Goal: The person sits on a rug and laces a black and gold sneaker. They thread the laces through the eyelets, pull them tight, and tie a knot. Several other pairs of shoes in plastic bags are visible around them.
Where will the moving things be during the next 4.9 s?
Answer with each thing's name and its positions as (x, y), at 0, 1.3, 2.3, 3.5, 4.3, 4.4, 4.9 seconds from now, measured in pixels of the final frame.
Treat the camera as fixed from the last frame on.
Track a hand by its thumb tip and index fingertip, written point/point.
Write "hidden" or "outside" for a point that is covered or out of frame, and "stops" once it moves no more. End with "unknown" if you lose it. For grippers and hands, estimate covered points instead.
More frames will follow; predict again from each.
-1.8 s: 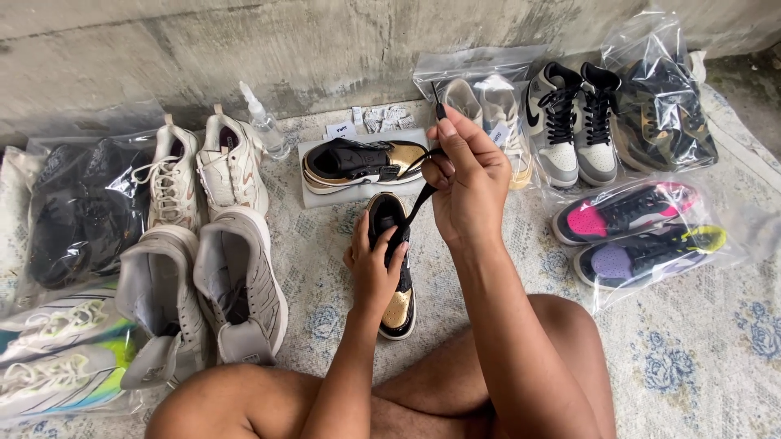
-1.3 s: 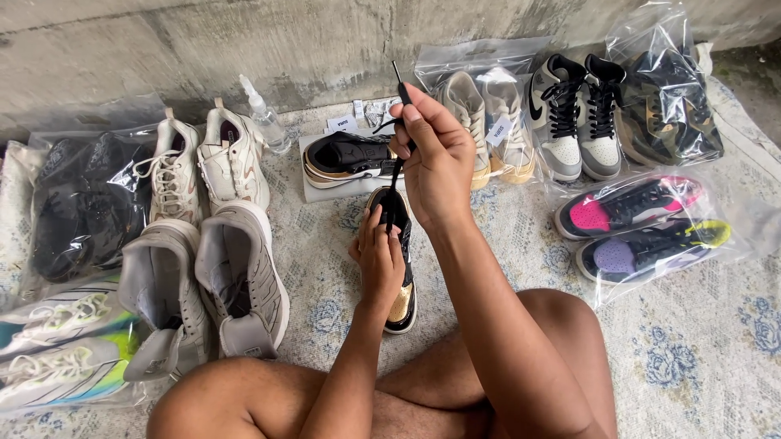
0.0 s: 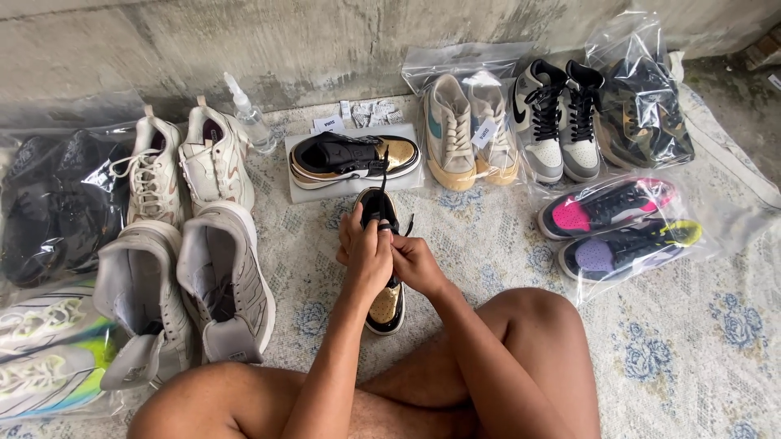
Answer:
black shoelace: (388, 229) (382, 278) (382, 272) (393, 242) (390, 248) stops
left hand: (386, 223)/(388, 235) (366, 209)/(373, 229) (372, 215)/(382, 229) (395, 233)/(398, 217) (383, 227)/(398, 213) (385, 226)/(398, 213) (354, 221)/(407, 234)
right hand: (383, 244)/(383, 265) (383, 296)/(392, 306) (379, 274)/(370, 278) (401, 226)/(394, 229) (385, 237)/(384, 232) (385, 237)/(383, 231) (382, 240)/(380, 238)

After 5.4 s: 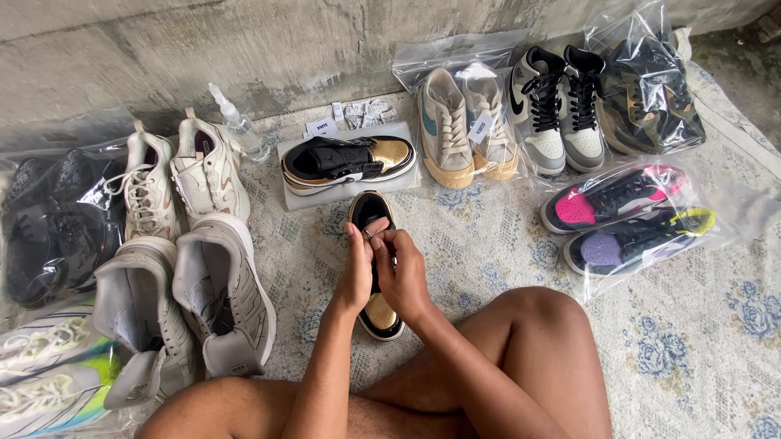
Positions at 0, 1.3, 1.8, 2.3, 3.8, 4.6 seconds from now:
black shoelace: (375, 246) (375, 251) (369, 252) (342, 243) (331, 239) (373, 239)
left hand: (345, 222)/(385, 218) (372, 225)/(375, 223) (350, 220)/(350, 220) (282, 214)/(282, 210) (272, 217)/(267, 224) (392, 256)/(368, 224)
right hand: (377, 242)/(375, 243) (372, 242)/(367, 249) (372, 244)/(363, 251) (376, 261)/(368, 268) (374, 235)/(367, 238) (372, 227)/(364, 228)

